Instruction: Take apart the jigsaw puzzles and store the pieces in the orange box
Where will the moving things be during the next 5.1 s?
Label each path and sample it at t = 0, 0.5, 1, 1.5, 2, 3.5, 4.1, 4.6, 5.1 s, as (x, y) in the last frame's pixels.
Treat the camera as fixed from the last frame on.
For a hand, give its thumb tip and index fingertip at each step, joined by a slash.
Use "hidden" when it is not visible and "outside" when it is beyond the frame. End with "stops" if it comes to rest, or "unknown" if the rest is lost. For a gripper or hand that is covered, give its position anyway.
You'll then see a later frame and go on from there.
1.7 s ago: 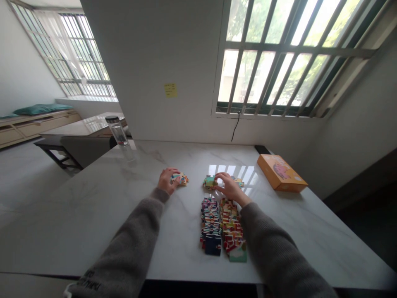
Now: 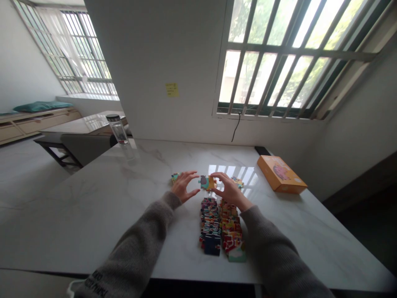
gray, teal and yellow puzzle piece: (207, 183) (207, 185) (234, 183) (236, 182) (236, 182) (236, 182) (236, 182) hidden hidden
orange patterned puzzle piece: hidden hidden (210, 183) (209, 182) (206, 184) (193, 177) (227, 178) (234, 183) (236, 182)
left hand: (197, 188)/(198, 177) (200, 190)/(201, 179) (195, 187)/(199, 182) (196, 189)/(199, 188) (201, 190)/(201, 178) (188, 184)/(191, 177) (196, 189)/(198, 173) (194, 188)/(199, 179) (197, 188)/(201, 182)
right hand: (213, 188)/(210, 177) (213, 189)/(209, 178) (242, 187)/(238, 183) (215, 188)/(212, 185) (212, 188)/(206, 181) (216, 182)/(213, 173) (230, 184)/(228, 178) (232, 184)/(230, 181) (215, 186)/(214, 182)

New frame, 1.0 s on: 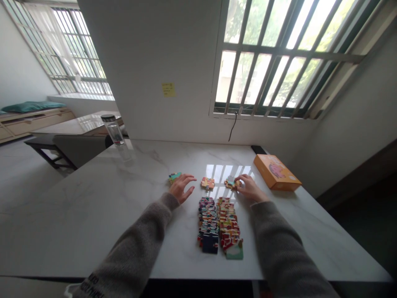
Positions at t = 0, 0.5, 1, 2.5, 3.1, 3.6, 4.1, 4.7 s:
orange patterned puzzle piece: (208, 182) (207, 182) (203, 184) (190, 177) (224, 178) (231, 182) stops
left hand: (193, 187)/(197, 181) (194, 189)/(197, 188) (198, 189)/(199, 178) (186, 184)/(188, 177) (193, 189)/(195, 173) (192, 188)/(197, 179) stops
right hand: (239, 186)/(235, 182) (212, 188)/(209, 184) (209, 188)/(203, 181) (213, 182)/(211, 172) (227, 183)/(225, 178) (229, 184)/(227, 180) (212, 185)/(211, 182) (203, 187)/(200, 178)

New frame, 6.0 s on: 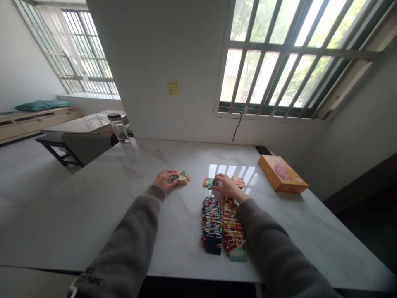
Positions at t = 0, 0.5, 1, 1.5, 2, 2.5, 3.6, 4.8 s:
green, teal and red puzzle piece: (210, 182) (210, 179) (205, 182) (210, 188) (184, 173) (182, 175) stops
left hand: (177, 179)/(179, 176) (180, 177)/(180, 172) (201, 183)/(198, 181) (207, 197)/(208, 185) (185, 179)/(185, 175) (180, 180)/(180, 177) (204, 187)/(202, 182) (205, 195)/(206, 187)
right hand: (214, 187)/(213, 183) (215, 185)/(212, 181) (212, 189)/(207, 185) (213, 185)/(212, 174) (219, 183)/(215, 177) (219, 183)/(215, 181) (212, 182)/(210, 173) (212, 186)/(209, 179)

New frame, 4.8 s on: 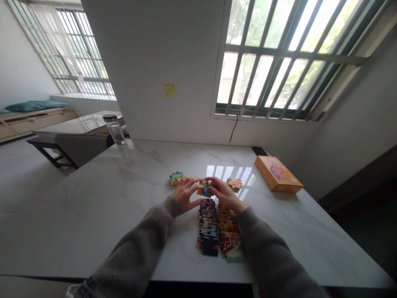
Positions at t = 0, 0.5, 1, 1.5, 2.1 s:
gray, teal and orange puzzle piece: (205, 188) (187, 176) (179, 176) (180, 178) (176, 176)
left hand: (201, 197)/(203, 189) (183, 180)/(185, 177) (175, 180)/(178, 177) (180, 181)/(184, 178) (198, 190)/(197, 183)
right hand: (209, 188)/(206, 181) (214, 183)/(210, 176) (218, 183)/(213, 180) (212, 186)/(208, 181) (205, 189)/(203, 177)

